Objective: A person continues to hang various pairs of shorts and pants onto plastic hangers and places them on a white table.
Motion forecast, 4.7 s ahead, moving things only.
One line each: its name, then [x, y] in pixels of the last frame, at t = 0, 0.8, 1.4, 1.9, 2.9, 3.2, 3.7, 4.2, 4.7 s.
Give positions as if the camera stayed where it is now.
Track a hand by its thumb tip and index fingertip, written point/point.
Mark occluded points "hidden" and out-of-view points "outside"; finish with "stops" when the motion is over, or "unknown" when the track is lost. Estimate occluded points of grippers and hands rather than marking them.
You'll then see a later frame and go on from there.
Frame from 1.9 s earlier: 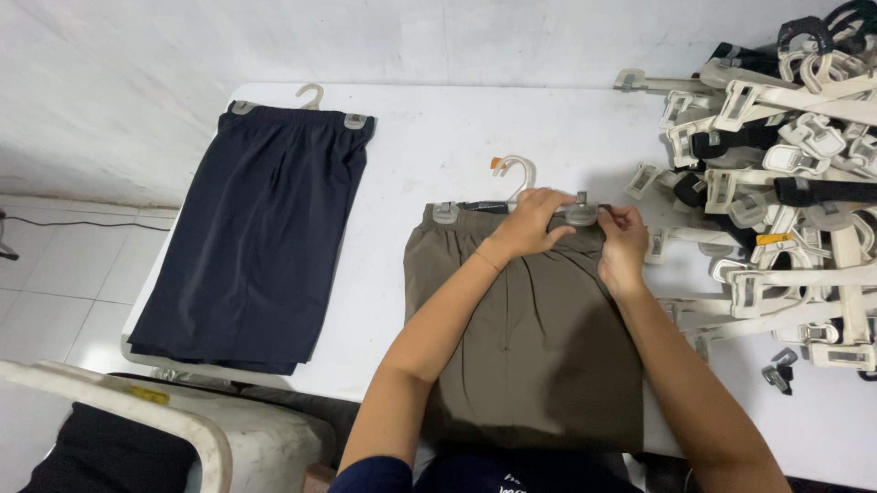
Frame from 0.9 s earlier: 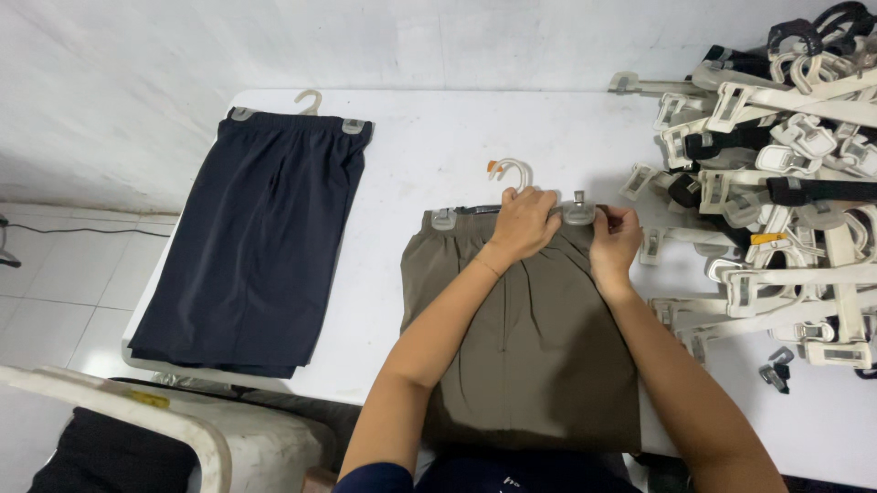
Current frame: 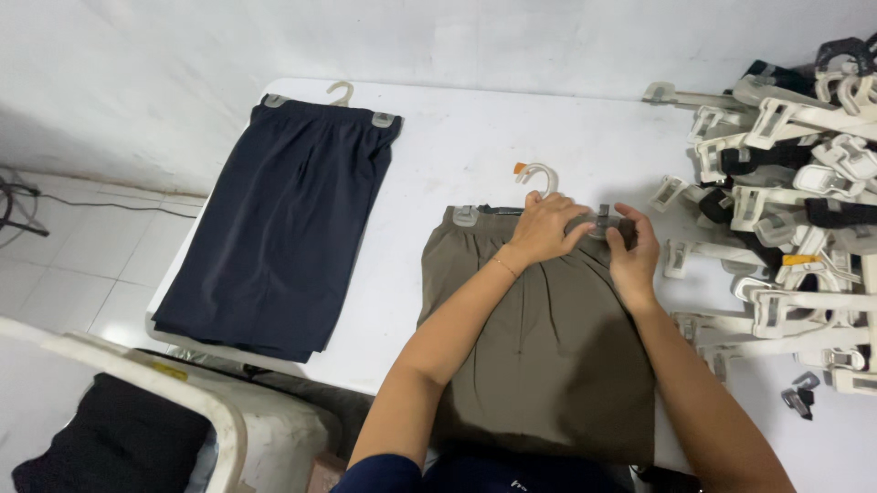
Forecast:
olive-brown shorts: [540, 333] [539, 332] [539, 331] [540, 331] [504, 322] [463, 298] [312, 226] [285, 210] [289, 216]
white clip hanger: [536, 210] [536, 210] [534, 208] [535, 208] [494, 189] [424, 145] [328, 81] [329, 89] [336, 95]
left hand: [593, 225]/[588, 214] [586, 231]/[590, 215] [583, 219]/[589, 216] [590, 237]/[588, 222] [443, 294]/[386, 259] [397, 361]/[372, 323] [204, 283]/[175, 277] [196, 253]/[167, 252] [294, 204]/[266, 205]
right hand: [612, 232]/[620, 209] [604, 227]/[621, 214] [606, 229]/[615, 216] [593, 232]/[603, 212] [555, 198]/[554, 187] [473, 146]/[474, 140] [369, 89]/[376, 91] [357, 95]/[372, 100] [301, 190]/[299, 171]

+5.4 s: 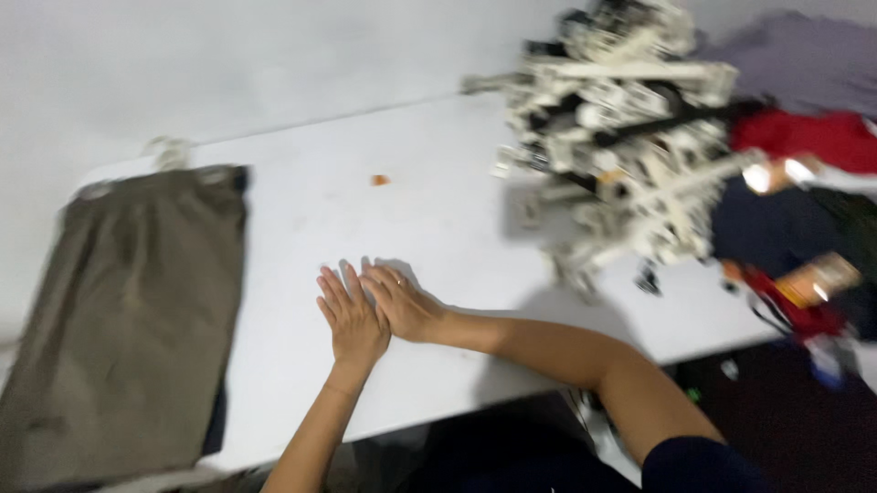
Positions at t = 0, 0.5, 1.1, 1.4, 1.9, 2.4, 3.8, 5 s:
maroon Nike shorts: [781, 418] [781, 418] [781, 418] [855, 449] [814, 433] [758, 410] [443, 310] [440, 310]
left hand: [382, 303]/[347, 270] [615, 371]/[585, 310] [737, 434]/[744, 406] [734, 424]/[758, 396] [787, 403]/[795, 390] [633, 371]/[674, 361] [325, 218]/[295, 207] [354, 369]/[335, 367]
right hand: [382, 304]/[363, 279] [602, 358]/[584, 312] [741, 422]/[787, 411] [751, 413]/[774, 412] [867, 466]/[839, 420] [854, 404]/[868, 384] [468, 180]/[473, 165] [502, 230]/[501, 208]

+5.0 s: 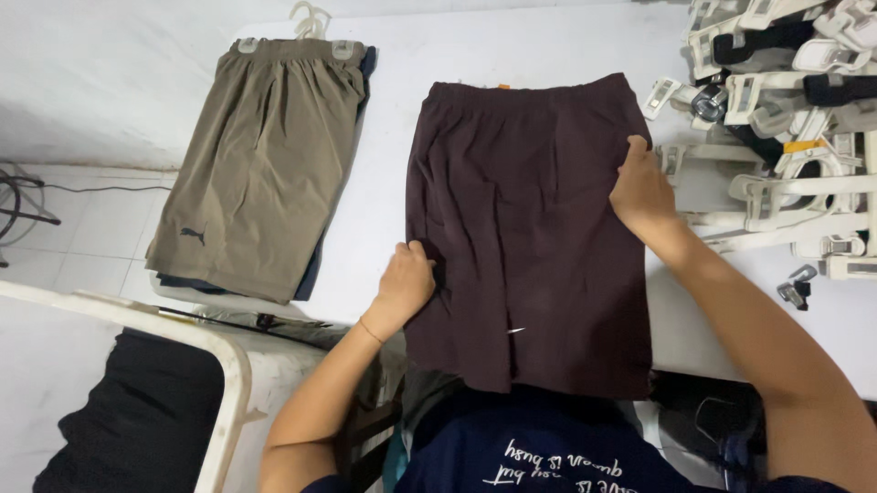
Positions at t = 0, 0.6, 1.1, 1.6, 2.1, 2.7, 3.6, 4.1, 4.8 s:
maroon Nike shorts: [528, 236] [515, 230] [508, 233] [512, 236] [491, 198] [514, 234] [520, 235] [508, 231] [515, 220]
left hand: [430, 265]/[415, 258] [425, 262]/[421, 263] [414, 234]/[408, 242] [422, 209]/[404, 224] [397, 141]/[413, 134] [432, 302]/[429, 297] [416, 221]/[406, 225] [407, 197]/[379, 191] [406, 240]/[400, 243]
right hand: [625, 170]/[632, 145] [593, 229]/[618, 221] [604, 228]/[596, 228] [614, 208]/[615, 225] [625, 131]/[604, 117] [600, 284]/[624, 267] [606, 236]/[619, 217] [607, 127]/[636, 125] [591, 258]/[618, 258]

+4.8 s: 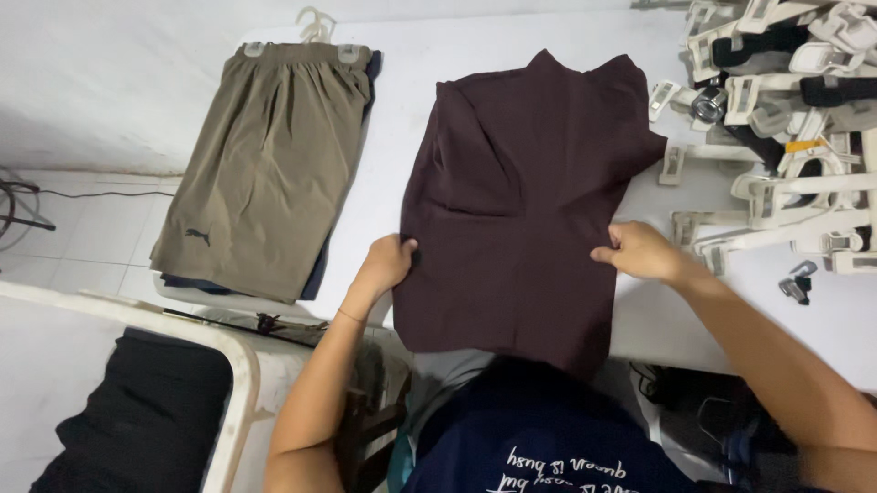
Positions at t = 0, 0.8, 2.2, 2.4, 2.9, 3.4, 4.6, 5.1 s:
maroon Nike shorts: [521, 219] [518, 224] [528, 229] [513, 226] [503, 225] [500, 232] [514, 235] [528, 243]
left hand: [413, 239]/[407, 242] [457, 119]/[426, 129] [447, 313]/[434, 317] [396, 290]/[393, 285] [386, 289]/[384, 299] [413, 269]/[383, 263] [426, 289]/[411, 257] [451, 137]/[427, 146]
right hand: [596, 255]/[622, 256] [583, 94]/[609, 75] [427, 97]/[432, 100] [413, 99]/[412, 101] [408, 121]/[407, 124] [576, 102]/[597, 75] [588, 268]/[585, 249] [625, 111]/[644, 85]

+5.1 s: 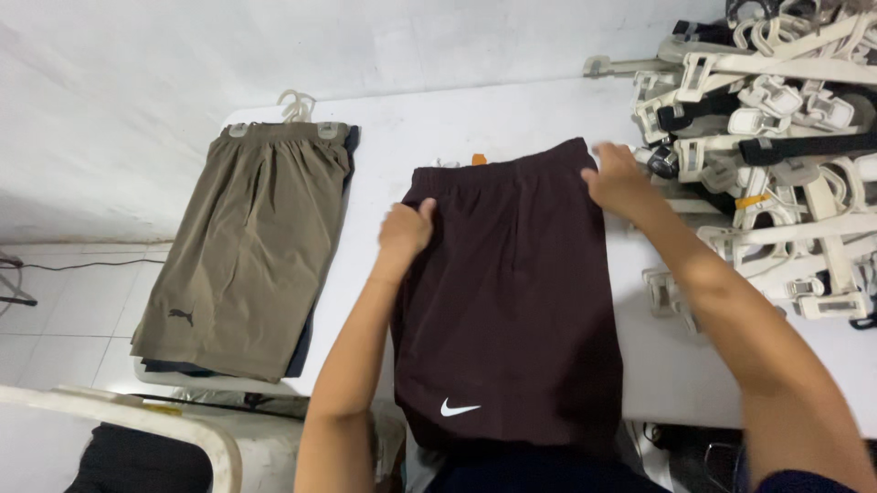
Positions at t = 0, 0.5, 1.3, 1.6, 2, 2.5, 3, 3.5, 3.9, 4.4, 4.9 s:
maroon Nike shorts: [507, 301] [511, 294] [501, 348] [502, 326] stops
black clip hanger: [819, 147] [819, 147] [819, 147] [819, 147] [795, 158] [830, 178] outside [581, 224] [555, 231] [554, 258] [551, 254]
left hand: [425, 206]/[404, 215] [437, 181]/[417, 184] [413, 303]/[438, 306] [605, 225]/[604, 213] [793, 173]/[774, 138] [833, 196]/[809, 173] [784, 190]/[788, 187] [461, 247]/[470, 233] [421, 271]/[425, 250] [426, 285]/[420, 258] [431, 291]/[424, 264]
right hand: [582, 178]/[597, 154] [556, 162]/[569, 149] [643, 319]/[618, 314] [779, 215]/[766, 202] outside outside outside [634, 256]/[635, 232] [448, 270]/[443, 242] [427, 277]/[442, 271] [426, 268]/[446, 273]

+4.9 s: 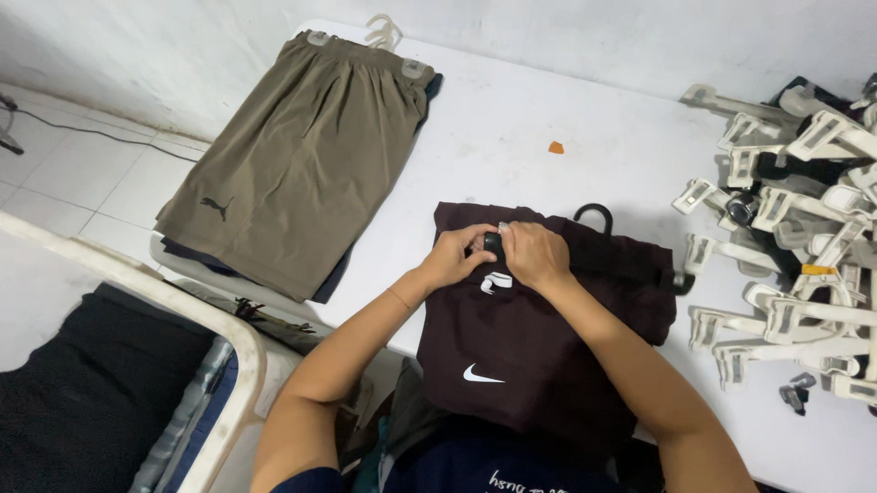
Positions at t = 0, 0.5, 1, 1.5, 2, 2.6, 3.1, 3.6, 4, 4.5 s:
black clip hanger: [586, 260] [596, 256] [614, 256] [604, 255] [593, 260] [584, 247] [582, 259] [578, 262] stops
left hand: [495, 256]/[495, 228] [486, 268]/[493, 217] [474, 284]/[493, 257] [471, 244]/[475, 223] [467, 234]/[459, 213] [470, 226]/[455, 211] [474, 220]/[453, 212] [474, 223]/[448, 217] [469, 216]/[469, 206] [478, 218]/[475, 212]
right hand: [501, 232]/[515, 244] [506, 244]/[514, 224] [511, 247]/[520, 202] [499, 244]/[514, 200] [485, 246]/[499, 205] [485, 236]/[499, 202] [481, 235]/[500, 202] [489, 229]/[501, 211] [492, 227]/[512, 193] [480, 237]/[491, 199]

